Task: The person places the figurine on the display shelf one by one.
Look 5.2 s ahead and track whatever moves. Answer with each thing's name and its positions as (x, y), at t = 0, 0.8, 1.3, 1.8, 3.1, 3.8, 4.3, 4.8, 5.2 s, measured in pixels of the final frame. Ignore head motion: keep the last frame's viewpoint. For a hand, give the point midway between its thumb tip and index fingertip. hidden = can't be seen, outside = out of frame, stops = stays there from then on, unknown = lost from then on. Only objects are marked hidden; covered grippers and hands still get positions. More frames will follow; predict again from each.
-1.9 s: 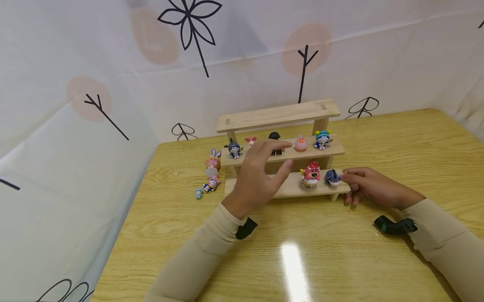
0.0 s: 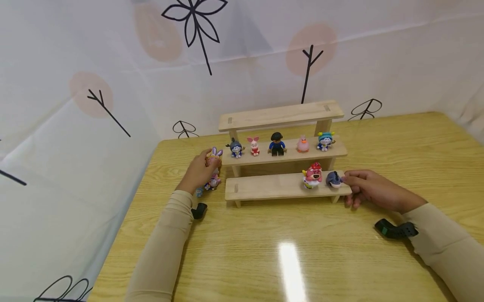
purple bunny ice cream cone figurine: (215, 161) (213, 160) (211, 157) (206, 145) (217, 135) (252, 151) (274, 163) (281, 174) (283, 178)
left hand: (221, 153) (221, 156) (220, 155) (214, 143) (225, 133) (260, 151) (282, 165) (289, 176) (291, 180)

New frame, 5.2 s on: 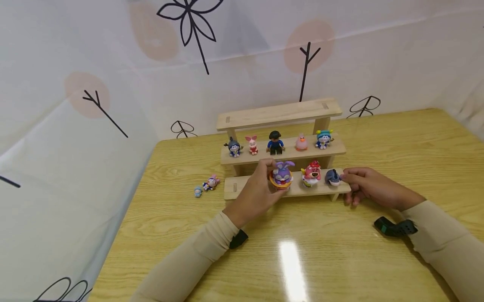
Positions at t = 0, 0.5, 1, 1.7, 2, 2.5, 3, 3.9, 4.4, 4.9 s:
cat figurine with pink hat: (211, 183) (211, 183) (211, 183) (211, 183) (211, 183) (211, 183) (211, 183) (210, 181) (207, 169) (203, 154)
left hand: (289, 179) (290, 180) (286, 178) (243, 164) (226, 156) (214, 161) (221, 176) (222, 180) (218, 166) (213, 151)

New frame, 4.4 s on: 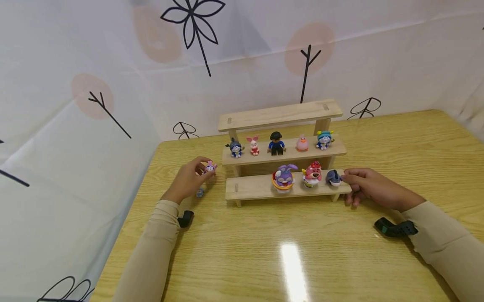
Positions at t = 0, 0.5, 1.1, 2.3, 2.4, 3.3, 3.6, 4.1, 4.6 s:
cat figurine with pink hat: (209, 169) (205, 154) (215, 154) (255, 182) stops
left hand: (220, 167) (215, 152) (225, 150) (263, 183) (264, 184) (267, 183) (261, 183) (234, 178) (215, 178)

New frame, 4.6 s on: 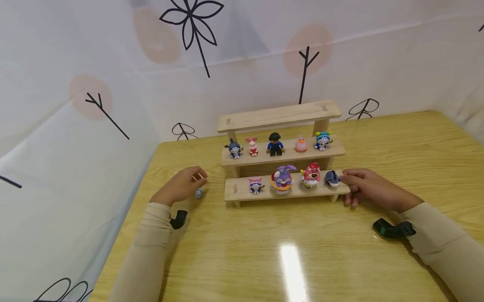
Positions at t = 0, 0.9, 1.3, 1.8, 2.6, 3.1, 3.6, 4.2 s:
tiny light blue figurine: (199, 194) (199, 193) (199, 191) (203, 190) (216, 182) (229, 184) (237, 186) (238, 187)
left hand: (214, 179) (209, 191) (208, 192) (212, 191) (227, 185) (239, 186) (248, 188) (248, 190)

